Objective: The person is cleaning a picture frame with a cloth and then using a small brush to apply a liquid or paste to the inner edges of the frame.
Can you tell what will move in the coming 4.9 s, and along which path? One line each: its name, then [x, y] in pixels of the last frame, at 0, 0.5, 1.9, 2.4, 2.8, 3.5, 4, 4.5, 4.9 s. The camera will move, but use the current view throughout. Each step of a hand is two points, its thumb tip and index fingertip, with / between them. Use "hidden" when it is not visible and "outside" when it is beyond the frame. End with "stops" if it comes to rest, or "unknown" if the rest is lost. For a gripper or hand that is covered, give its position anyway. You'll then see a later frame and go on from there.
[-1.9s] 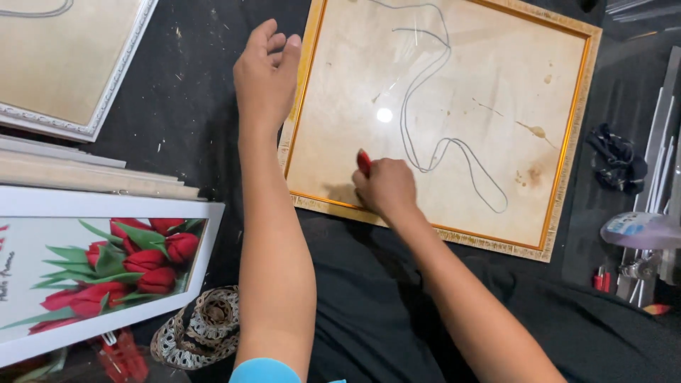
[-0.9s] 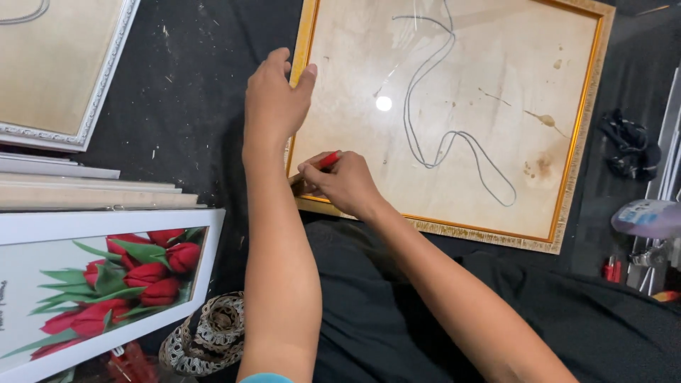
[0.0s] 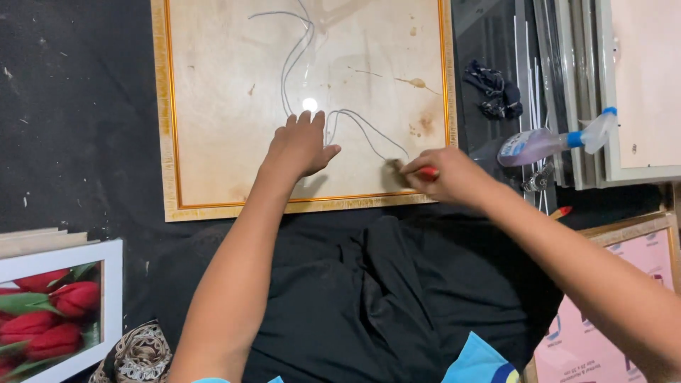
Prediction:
paintbrush with red-tipped handle: [411, 170] [404, 162] [489, 122] [480, 82] [493, 44] [484, 5] outside outside outside
left hand: [335, 147]/[319, 114] [350, 171]/[341, 133] [351, 166]/[340, 129] [353, 149]/[338, 109] [357, 137]/[327, 97] [358, 132]/[327, 91] [359, 132]/[328, 92] [354, 138]/[324, 89] [355, 136]/[325, 87]
right hand: [414, 181]/[407, 177] [400, 175]/[397, 170] [486, 128]/[482, 121] [483, 82]/[481, 79] [491, 45]/[493, 48] [489, 6]/[491, 4] outside outside outside

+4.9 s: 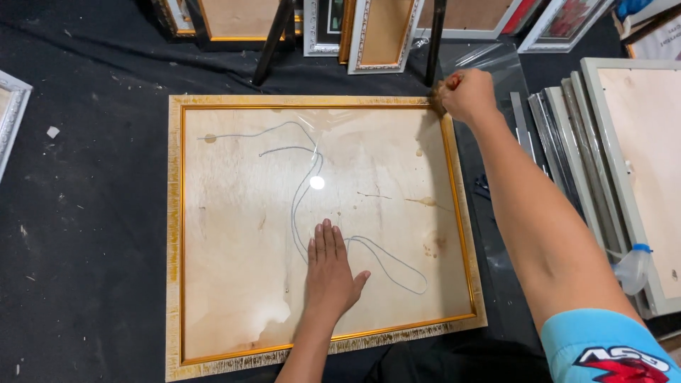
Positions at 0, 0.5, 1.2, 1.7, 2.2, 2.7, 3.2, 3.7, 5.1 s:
paintbrush with red-tipped handle: [445, 89] [400, 86] [321, 93] [266, 99] [211, 84] [167, 84] [136, 87] [149, 137] [99, 341]
left hand: [365, 271]/[332, 229] [367, 271]/[332, 229] [372, 272]/[336, 229] [346, 241]/[315, 216] [346, 236]/[315, 214] [340, 233]/[316, 212] [347, 232]/[322, 210] [339, 230]/[321, 221] [313, 246]/[275, 219]
right hand: [446, 92]/[450, 96] [400, 80]/[403, 82] [321, 91]/[321, 85] [267, 102]/[264, 97] [216, 92]/[213, 88] [165, 82]/[168, 79] [136, 93]/[132, 88] [135, 138]/[140, 134] [99, 357]/[106, 350]

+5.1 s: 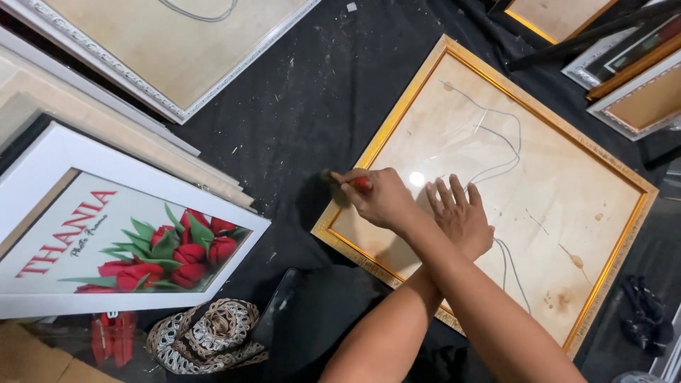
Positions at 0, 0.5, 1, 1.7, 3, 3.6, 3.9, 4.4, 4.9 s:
paintbrush with red-tipped handle: [348, 182] [327, 207] [518, 163] [563, 347] [367, 226] [380, 231] [515, 311] [437, 290] [379, 259]
left hand: [488, 229]/[470, 189] [489, 234]/[474, 195] [422, 201]/[417, 203] [383, 187]/[362, 169] [386, 162]/[359, 144] [396, 168]/[369, 147] [400, 182]/[375, 160] [394, 180]/[370, 157] [385, 169]/[368, 152]
right hand: [347, 192]/[342, 191] [328, 216]/[322, 213] [518, 165]/[517, 162] [559, 338]/[564, 341] [367, 229]/[367, 228] [382, 227]/[378, 222] [508, 309]/[514, 309] [437, 283]/[438, 284] [385, 261]/[377, 247]

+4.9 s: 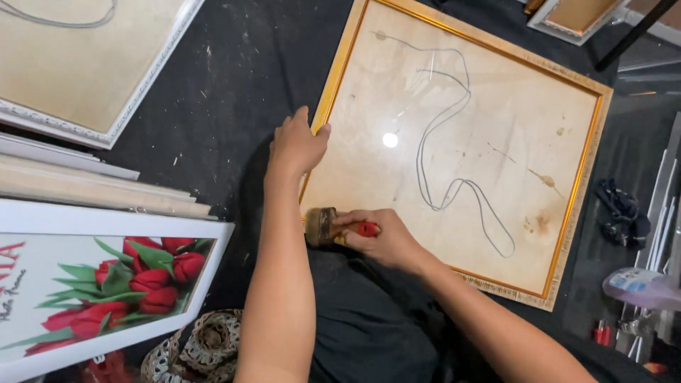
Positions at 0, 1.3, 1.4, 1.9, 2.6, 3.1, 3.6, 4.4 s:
paintbrush with red-tipped handle: [340, 228] outside outside [394, 4] [410, 23] [539, 52] [592, 59] [598, 111]
left hand: [323, 128]/[302, 113] [461, 176]/[441, 128] [460, 178]/[439, 131] [455, 181]/[438, 136] [454, 179]/[437, 133] [450, 179]/[434, 133] [455, 184]/[432, 131] [459, 189]/[434, 135]
right hand: [347, 228]/[337, 215] outside outside [397, 27]/[390, 18] [416, 40]/[408, 25] [551, 65]/[543, 53] [604, 71]/[602, 63] [598, 117]/[598, 114]

